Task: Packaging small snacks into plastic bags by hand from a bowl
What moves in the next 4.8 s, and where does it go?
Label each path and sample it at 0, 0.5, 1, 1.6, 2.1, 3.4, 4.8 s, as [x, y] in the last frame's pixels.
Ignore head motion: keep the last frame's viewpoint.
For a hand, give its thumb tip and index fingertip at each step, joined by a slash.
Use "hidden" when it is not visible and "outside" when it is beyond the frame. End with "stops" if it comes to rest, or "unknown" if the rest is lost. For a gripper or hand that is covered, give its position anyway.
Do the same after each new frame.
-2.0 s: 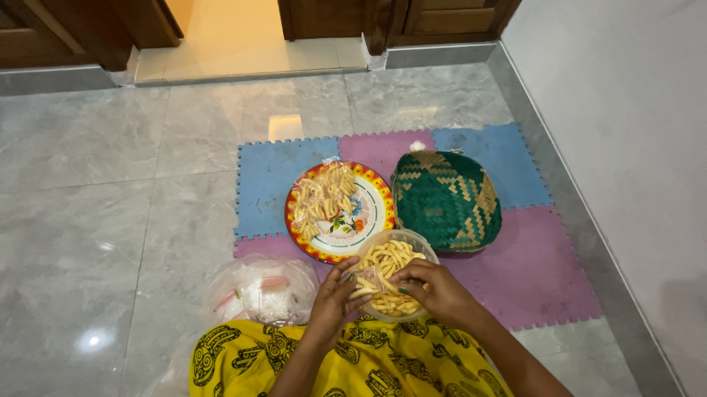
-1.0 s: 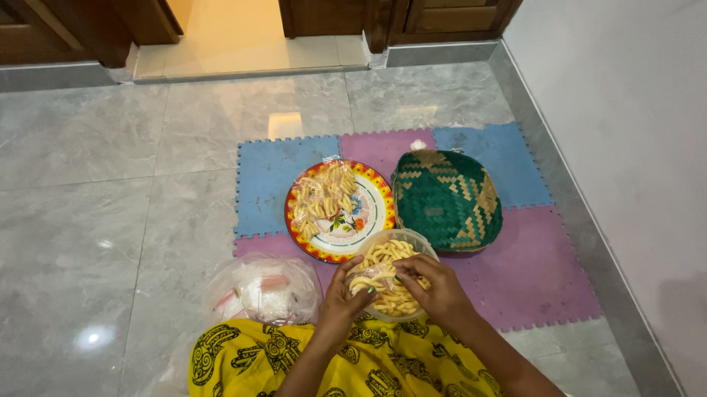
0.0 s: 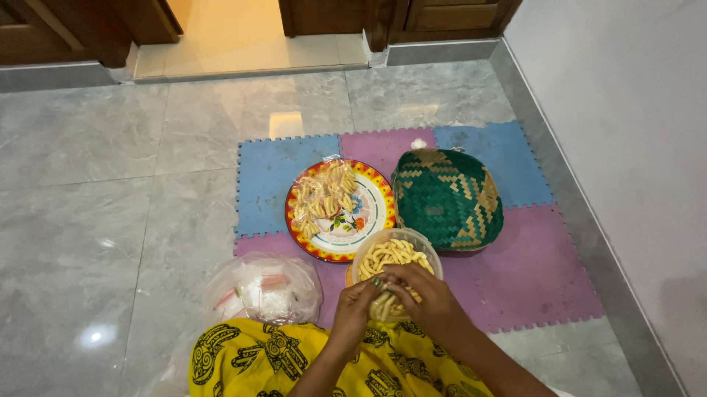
small clear bag of snack sticks: [381, 300] [373, 300] [381, 294] [378, 284] [376, 287] [347, 285] [355, 282]
left hand: [379, 280]/[394, 288] [373, 276]/[387, 272] [374, 276]/[386, 259] [379, 290]/[377, 260] [376, 290]/[385, 270] [330, 268]/[344, 257] [356, 285]/[355, 262]
right hand: [391, 288]/[384, 272] [383, 297]/[377, 269] [393, 286]/[391, 260] [397, 284]/[399, 251] [392, 286]/[389, 255] [385, 266]/[377, 257] [392, 276]/[388, 267]

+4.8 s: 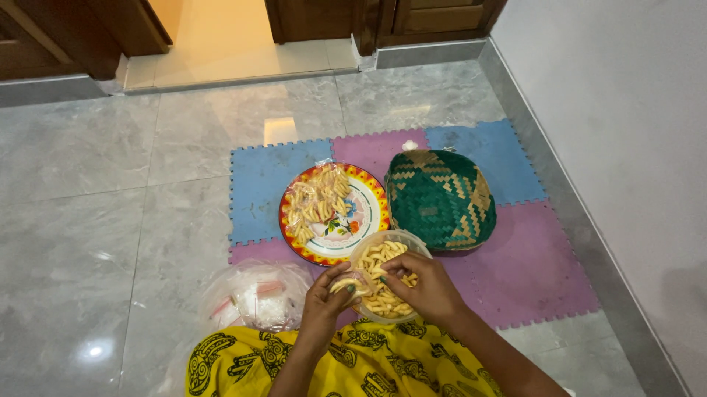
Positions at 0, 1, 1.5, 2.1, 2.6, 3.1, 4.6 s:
small clear bag of snack sticks: [350, 286] [360, 288] [364, 289] [373, 311] [372, 302] stops
left hand: [351, 288]/[350, 266] [364, 293]/[358, 264] [370, 296]/[367, 269] [373, 291]/[383, 284] [364, 284]/[373, 273] [361, 281]/[373, 270] [369, 280]/[381, 280]
right hand: [386, 278]/[382, 270] [384, 281]/[378, 278] [387, 279]/[380, 271] [388, 291]/[379, 285] [380, 298]/[371, 296] [379, 300]/[368, 290] [379, 292]/[375, 291]

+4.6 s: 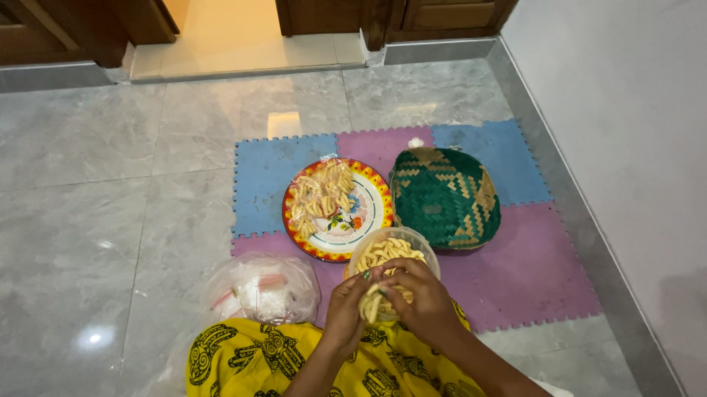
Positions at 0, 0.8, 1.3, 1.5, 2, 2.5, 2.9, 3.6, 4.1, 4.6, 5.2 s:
small clear bag of snack sticks: [373, 300] [377, 282] [376, 285] [376, 286] [374, 289] [384, 293] [377, 297] [374, 294] [372, 295] [377, 295] [381, 298]
left hand: [373, 275]/[384, 275] [382, 293]/[376, 263] [384, 293]/[384, 270] [383, 290]/[383, 269] [381, 292]/[388, 270] [377, 290]/[386, 273] [376, 279]/[388, 273] [370, 281]/[381, 273] [367, 278]/[379, 273] [374, 279]/[384, 275] [376, 282]/[385, 283]
right hand: [383, 287]/[379, 286] [395, 277]/[394, 278] [392, 280]/[390, 280] [392, 277]/[390, 278] [387, 287]/[385, 288] [396, 277]/[392, 277] [385, 293]/[380, 288] [385, 294]/[378, 287] [384, 297]/[375, 290] [387, 289]/[384, 289] [392, 287]/[391, 288]

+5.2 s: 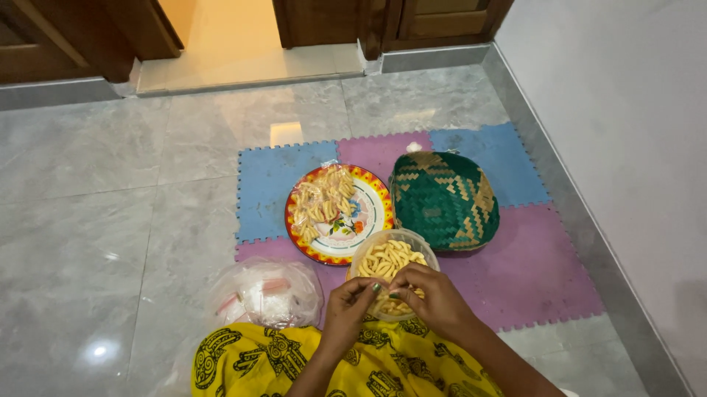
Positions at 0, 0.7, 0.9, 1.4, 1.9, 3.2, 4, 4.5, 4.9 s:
small clear bag of snack sticks: [381, 300] [380, 299] [381, 302] [383, 305] [372, 304] [368, 328] [315, 226] stops
left hand: [377, 285]/[385, 285] [371, 283]/[377, 281] [374, 287]/[379, 284] [379, 293]/[380, 290] [363, 291]/[370, 290] [372, 327]/[366, 328] [310, 222]/[313, 223] [309, 219]/[311, 220] [272, 218]/[271, 208]
right hand: [392, 289]/[391, 290] [394, 290]/[389, 285] [394, 290]/[393, 288] [392, 294]/[390, 295] [380, 295]/[387, 295] [373, 323]/[385, 323] [383, 337]/[396, 338] [392, 345]/[400, 344] [392, 346]/[397, 342]

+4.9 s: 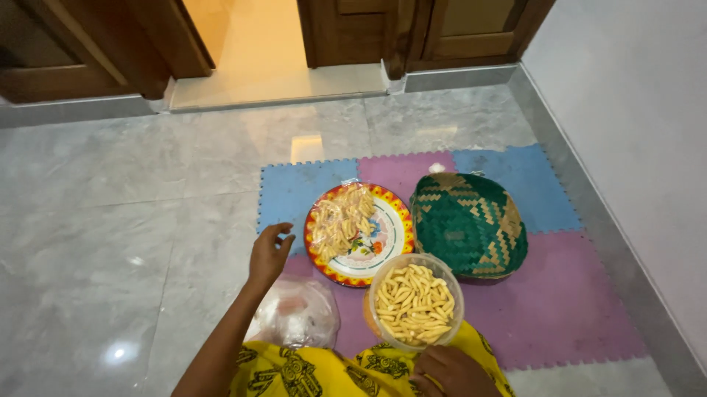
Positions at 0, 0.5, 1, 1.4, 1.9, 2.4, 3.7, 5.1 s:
empty clear zip bag: hidden hidden hidden [286, 318] [341, 326] [293, 310] [347, 327] [399, 336]
left hand: [292, 235]/[291, 225] [294, 317]/[289, 313] [283, 317]/[289, 306] [277, 315]/[270, 329] [332, 322]/[327, 329] [281, 307]/[283, 300] [336, 326]/[335, 327] [388, 333]/[394, 329]
right hand: [410, 377]/[416, 373] [409, 379]/[416, 379] [411, 380]/[419, 380] [406, 380]/[416, 379] [403, 365]/[408, 369] [404, 372]/[406, 373] [397, 353]/[389, 349] [415, 334]/[402, 328]

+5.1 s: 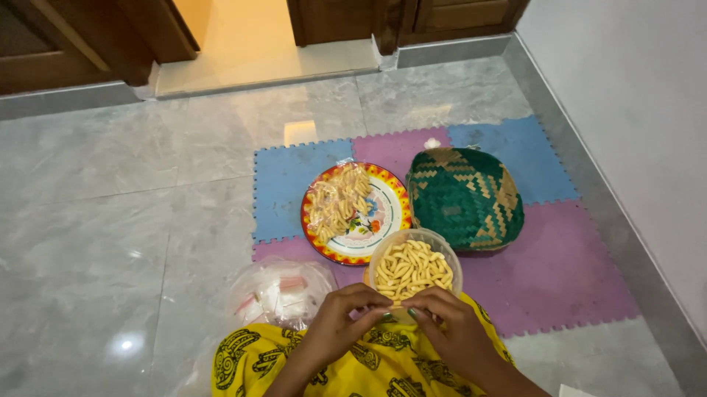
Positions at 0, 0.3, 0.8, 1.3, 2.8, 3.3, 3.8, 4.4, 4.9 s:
empty clear zip bag: [398, 311] [413, 312] [412, 298] [406, 293] [409, 299] [396, 289] [398, 293] [398, 285] [391, 293]
left hand: [387, 309]/[393, 305] [403, 309]/[406, 315] [410, 300]/[415, 299] [411, 301]/[414, 302] [415, 309]/[406, 296] [415, 311]/[386, 258] [410, 308]/[376, 249] [409, 303]/[384, 245] [407, 309]/[385, 254]
right hand: [414, 309]/[401, 304] [427, 305]/[413, 296] [425, 306]/[415, 298] [421, 306]/[413, 298] [418, 311]/[409, 302] [422, 315]/[404, 304] [415, 310]/[418, 312] [411, 317]/[402, 301] [408, 329]/[395, 291]

